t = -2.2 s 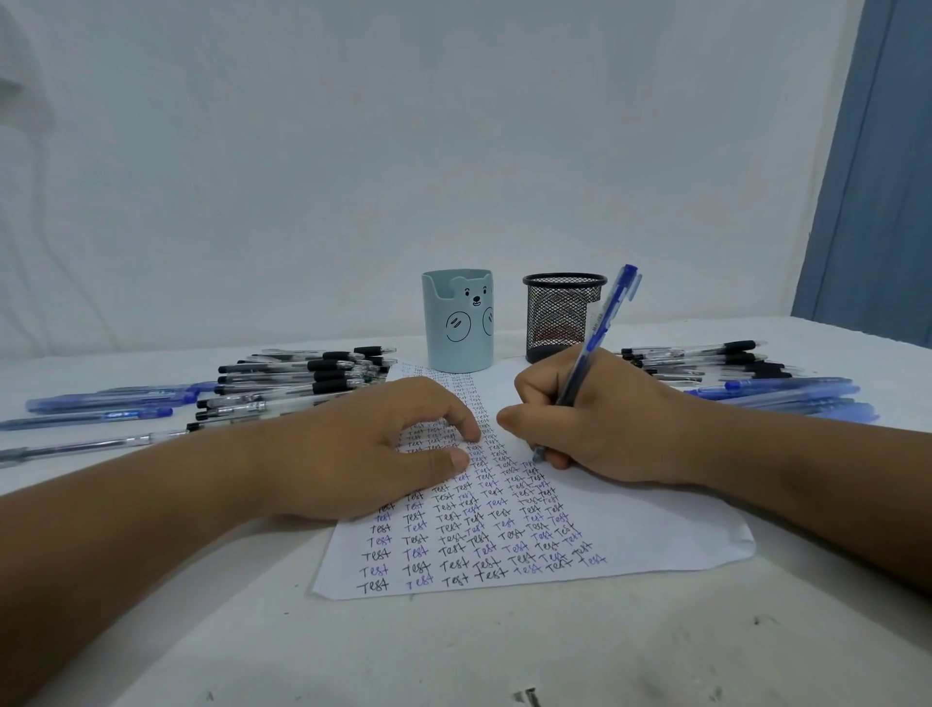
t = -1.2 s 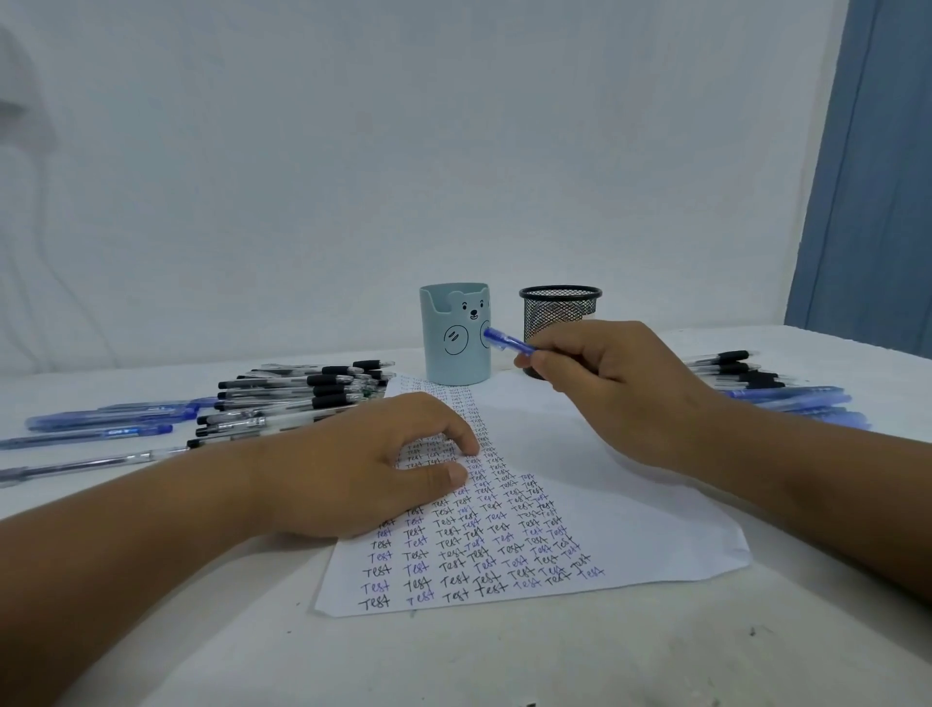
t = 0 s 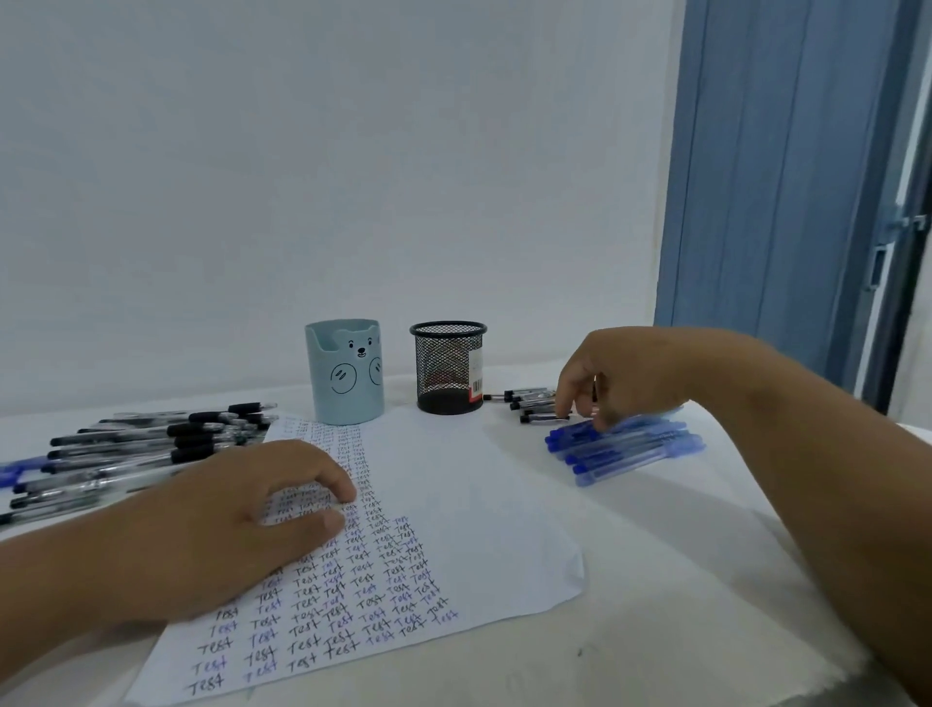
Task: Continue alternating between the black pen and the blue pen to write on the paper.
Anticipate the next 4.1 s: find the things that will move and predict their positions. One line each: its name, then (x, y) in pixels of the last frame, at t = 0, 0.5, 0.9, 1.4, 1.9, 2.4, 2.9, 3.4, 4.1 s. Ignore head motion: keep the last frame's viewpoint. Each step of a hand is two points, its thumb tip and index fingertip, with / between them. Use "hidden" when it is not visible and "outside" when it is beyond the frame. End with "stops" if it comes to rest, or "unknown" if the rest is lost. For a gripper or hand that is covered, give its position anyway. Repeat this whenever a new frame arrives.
black-grip click pen: hidden hidden hidden hidden hidden (114, 481) (131, 434) (279, 410) (303, 406)
clear white pen: (109, 487) (123, 481) (132, 477) (140, 477) (133, 484) (135, 492) (136, 501) hidden hidden
left hand: (346, 515)/(368, 478) (308, 469)/(327, 459) (113, 489)/(121, 476) (129, 495)/(129, 478) (111, 487)/(104, 482) (98, 480)/(111, 488) (109, 439)/(127, 446) (261, 391)/(273, 408) (210, 353)/(288, 385)
right hand: (592, 427)/(557, 421) (506, 409)/(474, 410) (327, 490)/(303, 504) (316, 500)/(294, 508) (314, 505)/(295, 505) (312, 508)/(295, 513) (313, 511)/(297, 512) (322, 427)/(322, 426) (329, 427)/(342, 439)

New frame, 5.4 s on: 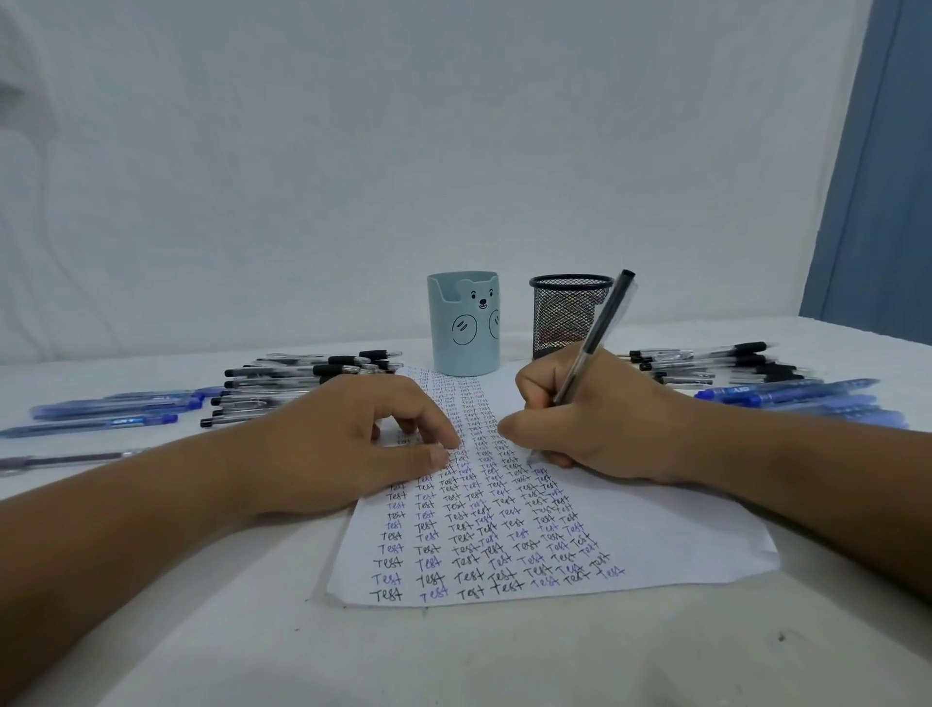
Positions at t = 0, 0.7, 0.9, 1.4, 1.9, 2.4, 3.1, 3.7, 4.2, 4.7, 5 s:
black-grip click pen: (581, 363) (586, 360) (587, 361) (600, 355) (578, 335) (584, 311) (700, 353) (699, 358) hidden hidden hidden
left hand: (450, 459)/(462, 448) (449, 458)/(463, 447) (448, 458)/(461, 447) (445, 458)/(461, 448) (448, 458)/(463, 446) (448, 454)/(463, 445) (455, 453)/(476, 435) (451, 457)/(477, 436) (370, 384)/(386, 387) (106, 400)/(146, 399) (137, 426)/(138, 420)
right hand: (505, 422)/(560, 425) (518, 425)/(572, 419) (518, 424)/(571, 416) (507, 398)/(569, 414) (563, 291)/(547, 328) (568, 309)/(562, 323) (698, 355)/(683, 344) (695, 363)/(686, 358) (578, 371)/(569, 379) (330, 460)/(329, 467) (320, 467)/(319, 480)

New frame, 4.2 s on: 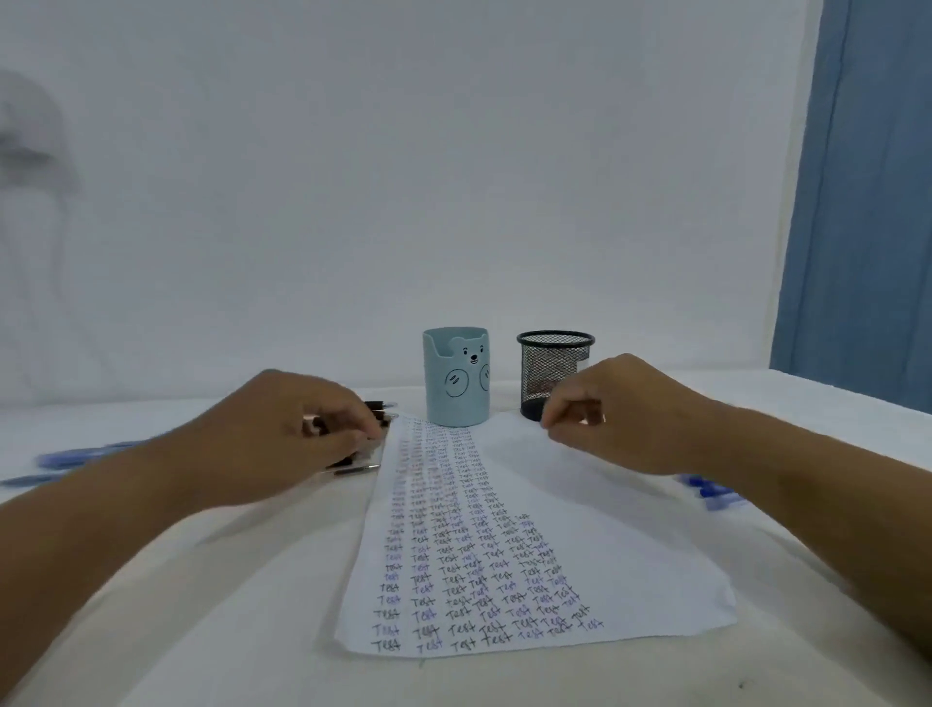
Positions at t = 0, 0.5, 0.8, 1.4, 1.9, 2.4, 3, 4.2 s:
blue ballpoint pen: (44, 478) (44, 478) (57, 486) (88, 424) (201, 403) (472, 394) (544, 421) (551, 423)
left hand: (362, 438)/(377, 442) (105, 453)/(144, 452) (131, 478)/(132, 472) (142, 393)/(148, 408) (217, 326)/(230, 345) (435, 320)/(481, 357) (473, 479)/(496, 471) (471, 482)/(492, 477)
right hand: (555, 426)/(547, 433) (324, 513)/(322, 520) (314, 520)/(312, 533) (316, 521)/(307, 534) (408, 379)/(398, 388) (498, 459)/(507, 460) (478, 464)/(532, 474) (484, 462)/(540, 471)

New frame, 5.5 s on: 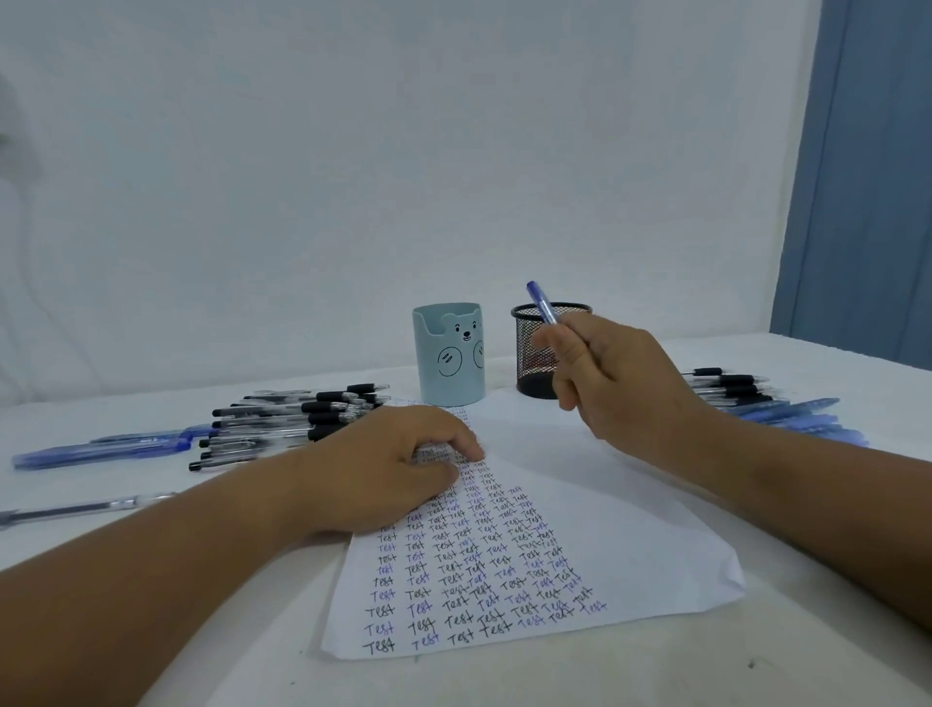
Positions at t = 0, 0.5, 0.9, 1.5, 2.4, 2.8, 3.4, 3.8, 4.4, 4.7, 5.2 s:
blue ballpoint pen: (565, 347) (624, 360) (753, 400) hidden hidden hidden hidden hidden hidden hidden hidden
clear white pen: hidden hidden hidden hidden (286, 451) (425, 419) (545, 378) (538, 384) (532, 389) (542, 377) (477, 397)
left hand: (457, 469)/(486, 456) (459, 467)/(492, 454) (459, 467)/(498, 446) (429, 431)/(457, 437) (298, 452)/(286, 458) (445, 372)/(431, 436) (450, 484)/(444, 466) (452, 484)/(447, 463) (453, 482)/(448, 465) (452, 486)/(446, 467) (429, 373)/(429, 368)
right hand: (555, 327)/(539, 352) (618, 358)/(591, 354) (731, 397)/(703, 403) (633, 394)/(614, 397) (444, 484)/(428, 467) (447, 403)/(450, 406) (462, 406)/(497, 445) (490, 429)/(529, 435) (479, 435)/(523, 446) (468, 394)/(514, 435) (456, 460)/(535, 430)

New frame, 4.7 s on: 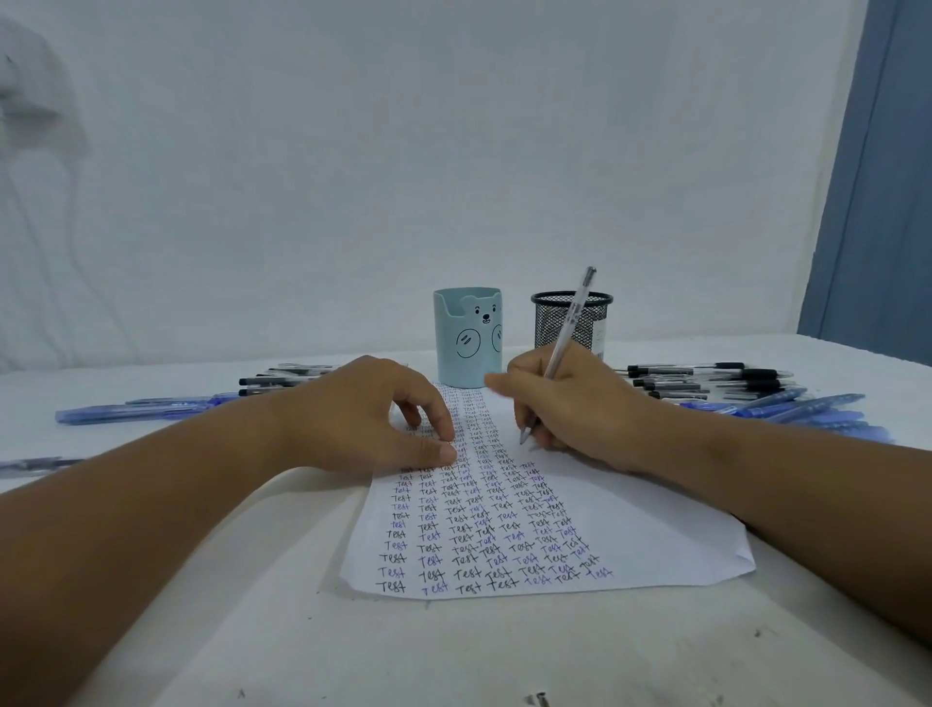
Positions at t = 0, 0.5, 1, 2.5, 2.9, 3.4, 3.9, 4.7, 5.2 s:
clear white pen: (558, 356) (493, 374) (470, 345) outside outside hidden hidden hidden hidden
left hand: (465, 458)/(459, 441) (447, 348)/(447, 344) (406, 352)/(405, 347) outside outside outside unknown
right hand: (485, 371)/(528, 411) (470, 434)/(549, 409) (518, 347)/(521, 343) unknown

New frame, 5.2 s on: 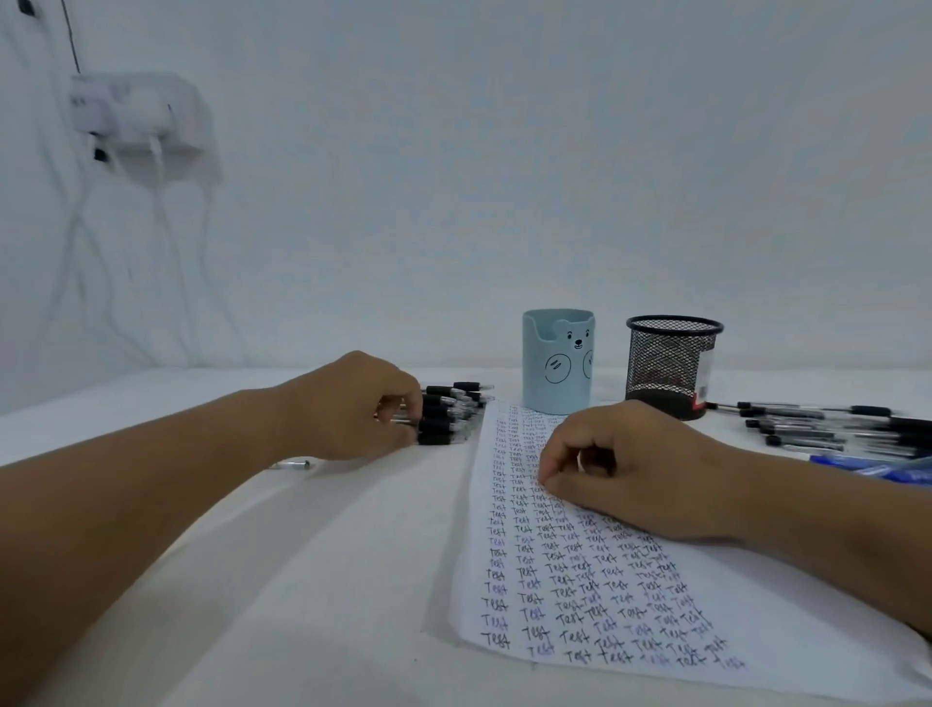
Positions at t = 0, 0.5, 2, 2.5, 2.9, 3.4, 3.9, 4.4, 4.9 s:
black-grip click pen: (400, 423) (405, 399) (568, 399) (681, 380) (680, 412) (673, 412) (677, 408) (675, 408) (669, 400)
left hand: (411, 435)/(414, 423) (431, 401)/(428, 402) (496, 380)/(536, 382) (533, 455)/(547, 457) (539, 457)/(550, 464) stops
right hand: (546, 480)/(541, 484) (562, 475)/(550, 470) (624, 412)/(585, 413) (614, 409)/(632, 421) (589, 452)/(653, 468) (593, 455)/(652, 471) (605, 455)/(670, 461) (606, 455)/(671, 461) (628, 349)/(627, 389)

